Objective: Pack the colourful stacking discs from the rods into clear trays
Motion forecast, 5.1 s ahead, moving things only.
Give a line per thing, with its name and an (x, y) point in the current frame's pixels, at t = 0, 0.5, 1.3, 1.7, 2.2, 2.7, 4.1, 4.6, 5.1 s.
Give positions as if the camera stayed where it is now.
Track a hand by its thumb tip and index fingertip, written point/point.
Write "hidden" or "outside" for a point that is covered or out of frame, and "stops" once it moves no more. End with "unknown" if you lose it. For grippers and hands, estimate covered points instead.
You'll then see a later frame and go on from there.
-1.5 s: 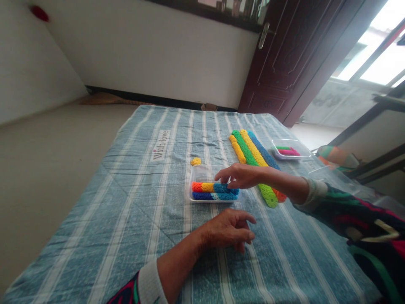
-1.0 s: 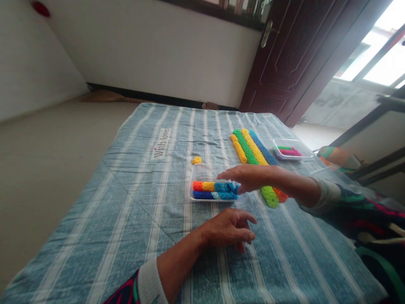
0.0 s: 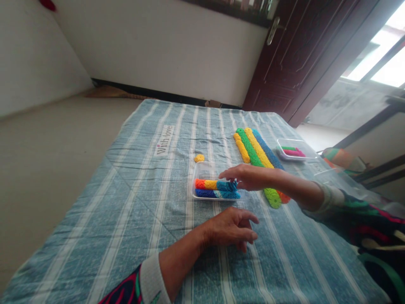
left hand: (260, 241)/(262, 229) (261, 240)/(263, 228) (259, 240)/(263, 229) (259, 241)/(262, 229) (259, 241)/(262, 230) (259, 242)/(262, 230) (208, 167)/(209, 165) (199, 162)/(197, 162) (197, 162)/(199, 160)
right hand: (237, 186)/(219, 183) (237, 180)/(220, 180) (229, 184)/(220, 187) (230, 182)/(220, 183) (227, 184)/(219, 184) (218, 188)/(218, 185) (221, 187)/(221, 188) stops

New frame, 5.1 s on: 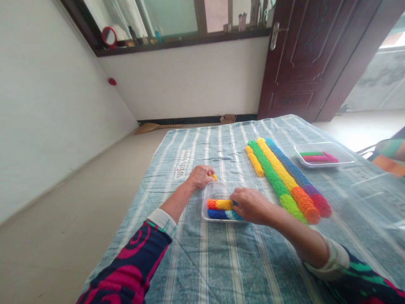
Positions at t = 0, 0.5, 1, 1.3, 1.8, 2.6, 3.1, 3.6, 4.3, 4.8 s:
small bunch of yellow discs: (214, 177) (214, 176) (214, 177) (214, 176) (213, 175) (212, 175) (218, 180) (232, 205) stops
left hand: (212, 180)/(214, 178) (211, 180)/(216, 177) (211, 179)/(215, 178) (211, 178)/(214, 177) (210, 177)/(212, 176) (208, 179)/(209, 179) (218, 184)/(217, 181) (228, 199)/(231, 199) (232, 203)/(234, 208) (233, 207)/(235, 211)

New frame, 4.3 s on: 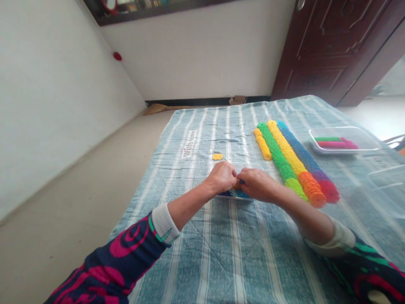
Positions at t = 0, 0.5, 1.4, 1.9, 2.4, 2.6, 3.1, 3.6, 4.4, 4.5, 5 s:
stack of light blue discs: hidden hidden (242, 183) (242, 183) (242, 183) (241, 184) (244, 185) (245, 185) (249, 184) stops
left hand: (234, 182)/(236, 186) (235, 185)/(237, 189) (230, 181)/(236, 181) (235, 184)/(237, 183) (238, 185)/(239, 182) (231, 186)/(239, 181) (229, 185)/(239, 183) (230, 185)/(242, 178) (242, 186)/(252, 182) (242, 185)/(251, 182) (243, 186)/(246, 183)
right hand: (240, 184)/(240, 186) (239, 184)/(241, 186) (241, 184)/(242, 186) (243, 185)/(237, 183) (245, 185)/(235, 181) (246, 186)/(234, 183) (248, 182)/(236, 180) (252, 180)/(238, 176) (256, 186)/(246, 182) (257, 185)/(247, 183) (255, 181)/(245, 183)

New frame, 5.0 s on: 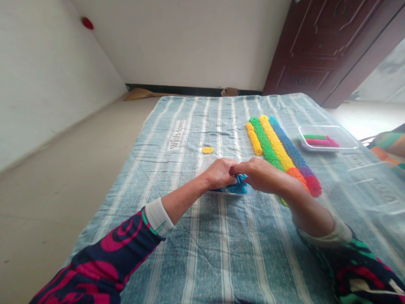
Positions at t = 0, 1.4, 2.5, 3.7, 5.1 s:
left hand: (233, 182)/(236, 180) (236, 184)/(240, 178) (235, 184)/(241, 176) (235, 184)/(245, 173) (225, 170)/(234, 168)
right hand: (245, 177)/(235, 179) (243, 176)/(235, 180) (246, 174)/(236, 174) (245, 165)/(240, 169) (248, 161)/(243, 162)

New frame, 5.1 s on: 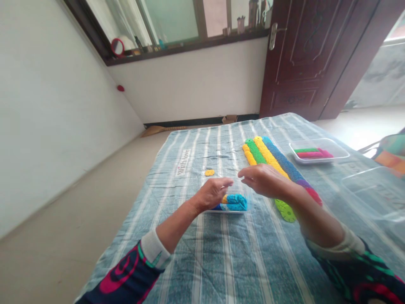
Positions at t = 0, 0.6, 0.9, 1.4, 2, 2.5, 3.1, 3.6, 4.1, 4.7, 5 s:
small bunch of yellow discs: (209, 172) (209, 172) (209, 171) (210, 169) (209, 172) (212, 174) (203, 170) (211, 181) (209, 186) (208, 192) (209, 192)
left hand: (225, 189)/(234, 187) (206, 175)/(207, 171) (206, 175)/(206, 174) (212, 168)/(214, 168) (206, 173)/(209, 173) (208, 175)/(213, 175) (206, 173)/(203, 172) (215, 182)/(213, 171) (203, 191)/(206, 183) (204, 194)/(211, 182) (203, 194)/(211, 183)
right hand: (244, 179)/(240, 180) (267, 157)/(263, 159) (266, 157)/(262, 158) (257, 201)/(262, 212) (259, 218)/(263, 229) (257, 219)/(262, 229) (251, 201)/(249, 203) (216, 183)/(212, 185) (220, 186)/(218, 190) (213, 190)/(213, 193) (213, 190)/(211, 191)

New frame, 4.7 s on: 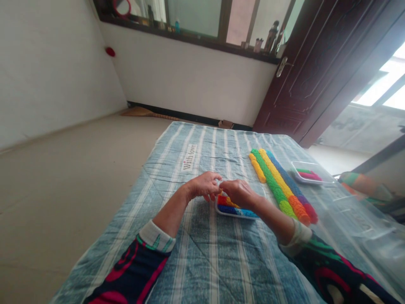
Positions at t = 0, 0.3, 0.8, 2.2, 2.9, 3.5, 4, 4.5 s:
short stack of yellow discs: hidden hidden hidden (260, 173) (259, 177) (243, 184) (226, 191) (228, 192)
right hand: (226, 191)/(224, 194) (225, 190)/(221, 191) (226, 189)/(222, 191) (261, 178)/(257, 170) (262, 177)/(257, 176) (238, 188)/(236, 194) (233, 193)/(230, 198) (234, 193)/(224, 193)

